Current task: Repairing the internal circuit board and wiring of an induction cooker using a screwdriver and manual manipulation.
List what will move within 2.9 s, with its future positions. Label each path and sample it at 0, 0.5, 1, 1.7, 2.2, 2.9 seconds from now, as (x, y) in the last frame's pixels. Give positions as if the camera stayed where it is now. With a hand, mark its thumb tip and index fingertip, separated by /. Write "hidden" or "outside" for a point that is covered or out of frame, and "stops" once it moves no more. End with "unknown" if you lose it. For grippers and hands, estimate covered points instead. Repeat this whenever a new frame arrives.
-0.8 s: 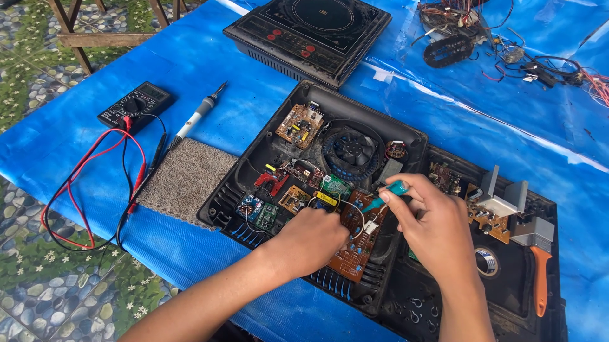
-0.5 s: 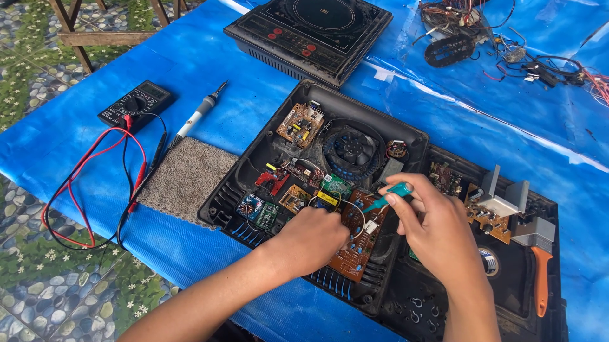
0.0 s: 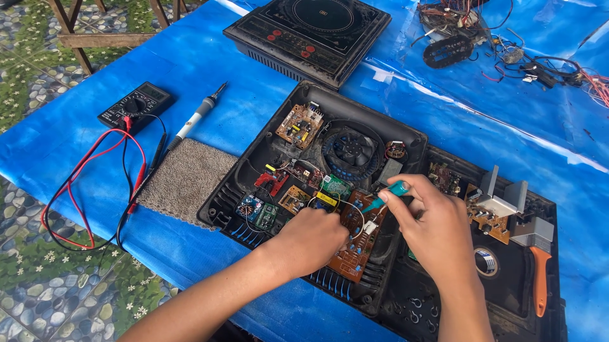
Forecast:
teal screwdriver: (383, 199) (416, 202) (385, 210) (384, 217) stops
left hand: (329, 242)/(330, 246) (331, 244)/(329, 247) (339, 245)/(337, 241) (338, 244)/(339, 230) (340, 242)/(340, 231) (349, 237)/(338, 236)
right hand: (384, 197)/(389, 184) (416, 192)/(429, 184) (384, 200)/(396, 195) (382, 215)/(385, 199) (378, 218)/(380, 202) (376, 222)/(381, 210)

